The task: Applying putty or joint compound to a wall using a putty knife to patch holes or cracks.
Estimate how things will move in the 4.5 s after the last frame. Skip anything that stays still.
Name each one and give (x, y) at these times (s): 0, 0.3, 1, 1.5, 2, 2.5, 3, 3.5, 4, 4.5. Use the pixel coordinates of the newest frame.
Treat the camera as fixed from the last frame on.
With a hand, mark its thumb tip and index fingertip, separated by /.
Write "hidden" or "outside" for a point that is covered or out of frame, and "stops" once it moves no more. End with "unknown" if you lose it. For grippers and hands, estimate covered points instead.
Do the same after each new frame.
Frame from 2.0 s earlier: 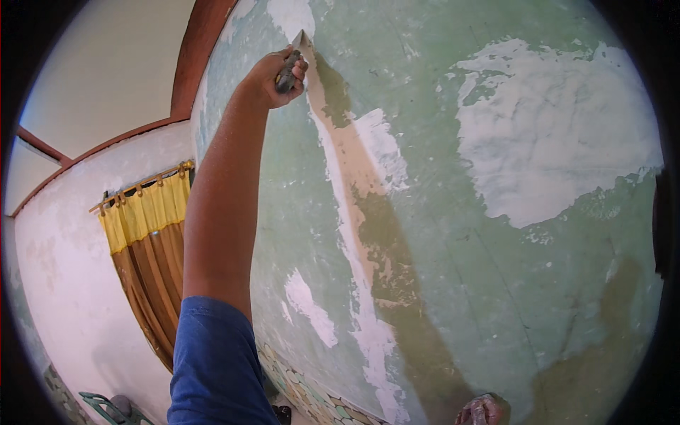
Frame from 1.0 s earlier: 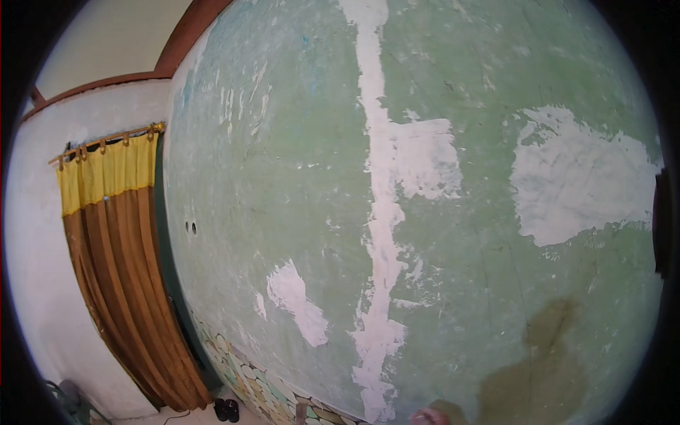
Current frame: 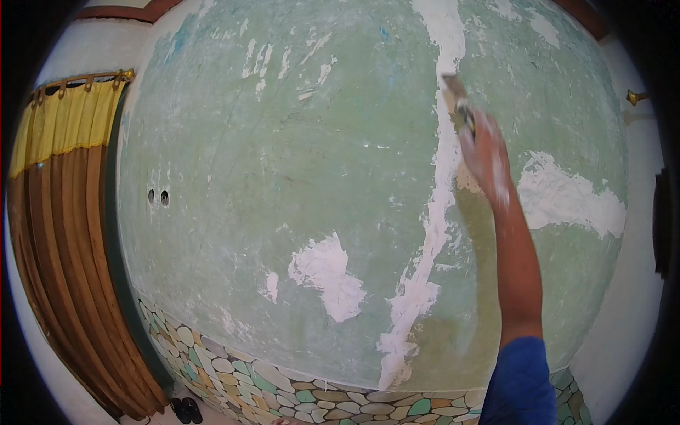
metal putty knife with dark handle: (460, 103) (448, 55) (452, 54) (459, 101) (451, 204) (417, 311) (387, 393) (391, 399) (390, 388) (392, 383)
left hand: outside/(286, 421) outside outside outside outside outside outside outside (262, 414)/(272, 416) (271, 397)/(280, 399)
right hand: (467, 128)/(472, 108) (444, 62)/(454, 57) (448, 58)/(456, 58) (458, 111)/(466, 103) (449, 229)/(457, 211) (407, 335)/(418, 317) (385, 409)/(393, 391) (384, 419)/(394, 401) (382, 403)/(390, 387) (383, 397)/(393, 381)

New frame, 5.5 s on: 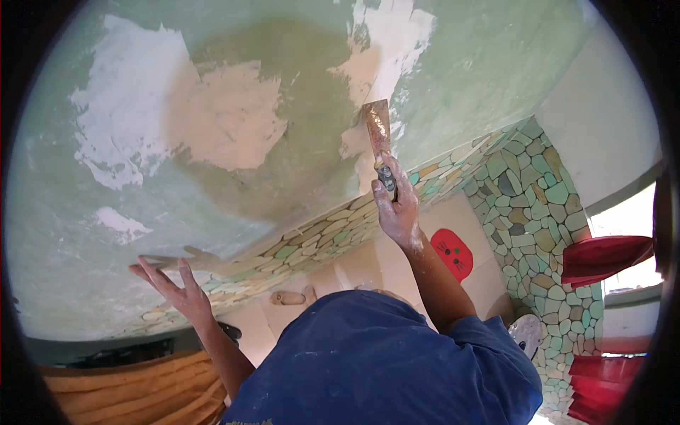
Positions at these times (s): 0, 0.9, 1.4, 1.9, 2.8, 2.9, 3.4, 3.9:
metal putty knife with dark handle: (381, 155) outside hidden hidden (389, 188) (384, 189) (378, 154) (397, 87)
left hand: (179, 261)/(139, 257) (187, 266)/(152, 256) (193, 266)/(158, 256) (195, 269)/(162, 256) (207, 250)/(156, 256) (206, 250)/(154, 258) (209, 254)/(157, 257) (211, 254)/(159, 256)
right hand: (378, 184)/(387, 157) (431, 29)/outside unknown

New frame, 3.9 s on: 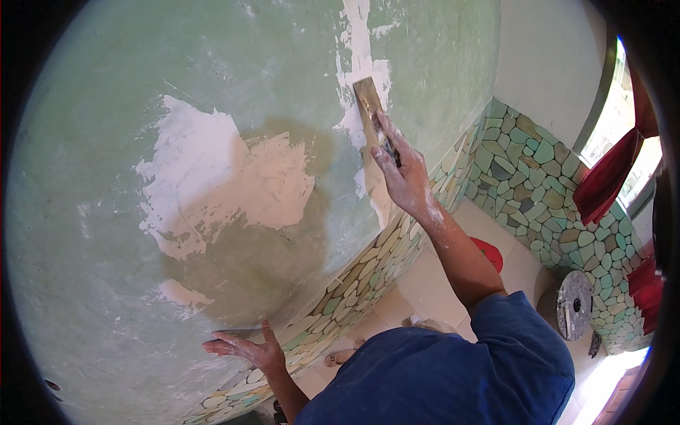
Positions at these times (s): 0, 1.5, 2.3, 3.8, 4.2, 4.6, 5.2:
metal putty knife with dark handle: (377, 124) (381, 209) (308, 208) (281, 187) (257, 172) (358, 245) (366, 362)
right hand: (374, 150)/(383, 115) (380, 227)/(384, 199) (324, 233)/(311, 198) (301, 214)/(273, 172) (287, 202)/(255, 159) (372, 272)/(359, 250) (387, 365)/(382, 363)

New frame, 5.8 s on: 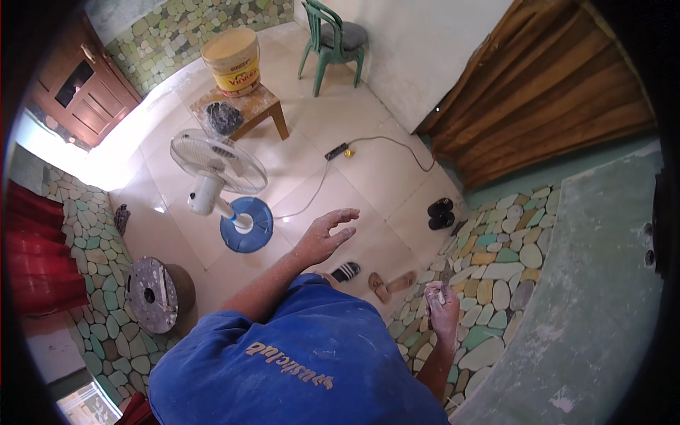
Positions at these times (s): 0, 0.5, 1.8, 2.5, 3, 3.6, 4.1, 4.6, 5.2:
metal putty knife with dark handle: (443, 287) (428, 241) (371, 75) (391, 24) (425, 6) (428, 2) outside stops
left hand: (353, 231)/(356, 213) (321, 157)/(322, 143) (269, 94)/(265, 95) (283, 32)/(280, 33) (311, 12)/(306, 6) (313, 15)/(310, 10) unknown
right hand: (427, 291)/(429, 288) (422, 233)/(417, 244) (371, 65)/(365, 69) (394, 21)/(391, 24) (423, 6)/(425, 10) (426, 1)/(429, 6) outside/(428, 2) stops

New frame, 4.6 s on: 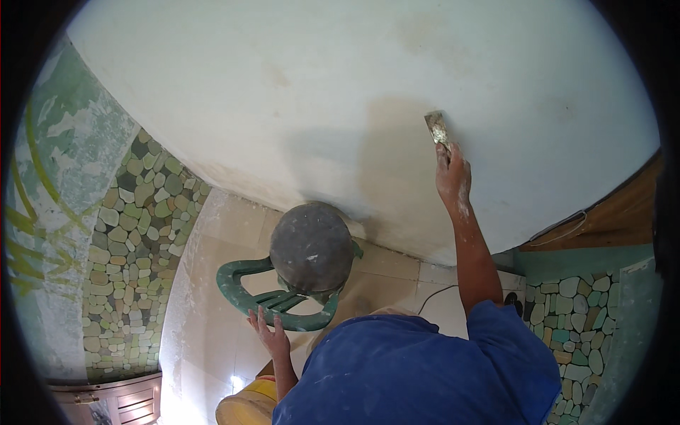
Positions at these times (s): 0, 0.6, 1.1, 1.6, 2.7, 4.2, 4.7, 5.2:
metal putty knife with dark handle: (441, 140) (442, 133) (420, 134) (411, 117) (463, 211) (428, 186) (433, 171) (429, 174)
right hand: (439, 146)/(444, 151) (439, 138)/(445, 143) (417, 141)/(422, 147) (407, 127)/(413, 134) (464, 205)/(457, 212) (423, 180)/(422, 188) (428, 169)/(425, 178) (424, 170)/(421, 182)

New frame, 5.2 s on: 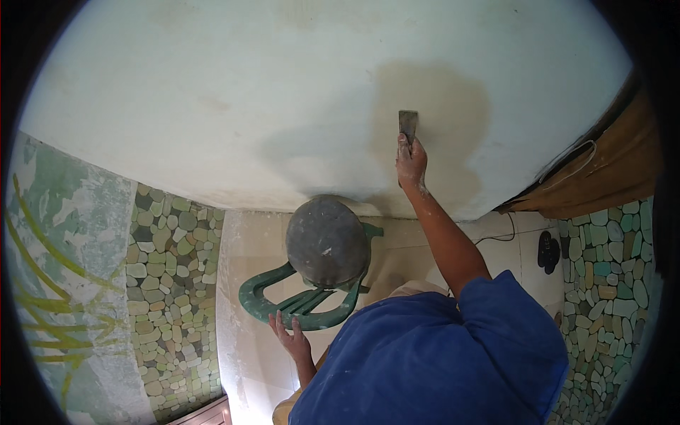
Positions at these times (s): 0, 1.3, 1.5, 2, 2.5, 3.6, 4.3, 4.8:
metal putty knife with dark handle: (407, 138) (405, 125) (422, 208) (432, 288) (467, 267) (488, 203) (471, 172) (476, 166)
left hand: (295, 319)/(280, 310) (297, 315)/(282, 305) (301, 308)/(287, 296) (314, 287)/(304, 272) (308, 238)/(294, 224) (310, 79)/(271, 69) (310, 86)/(275, 73) (308, 86)/(270, 74)
right hand: (399, 136)/(401, 148) (401, 120)/(402, 132) (410, 197)/(416, 206) (427, 284)/(428, 290) (471, 257)/(464, 269) (485, 198)/(479, 208) (467, 169)/(468, 177) (470, 161)/(473, 172)

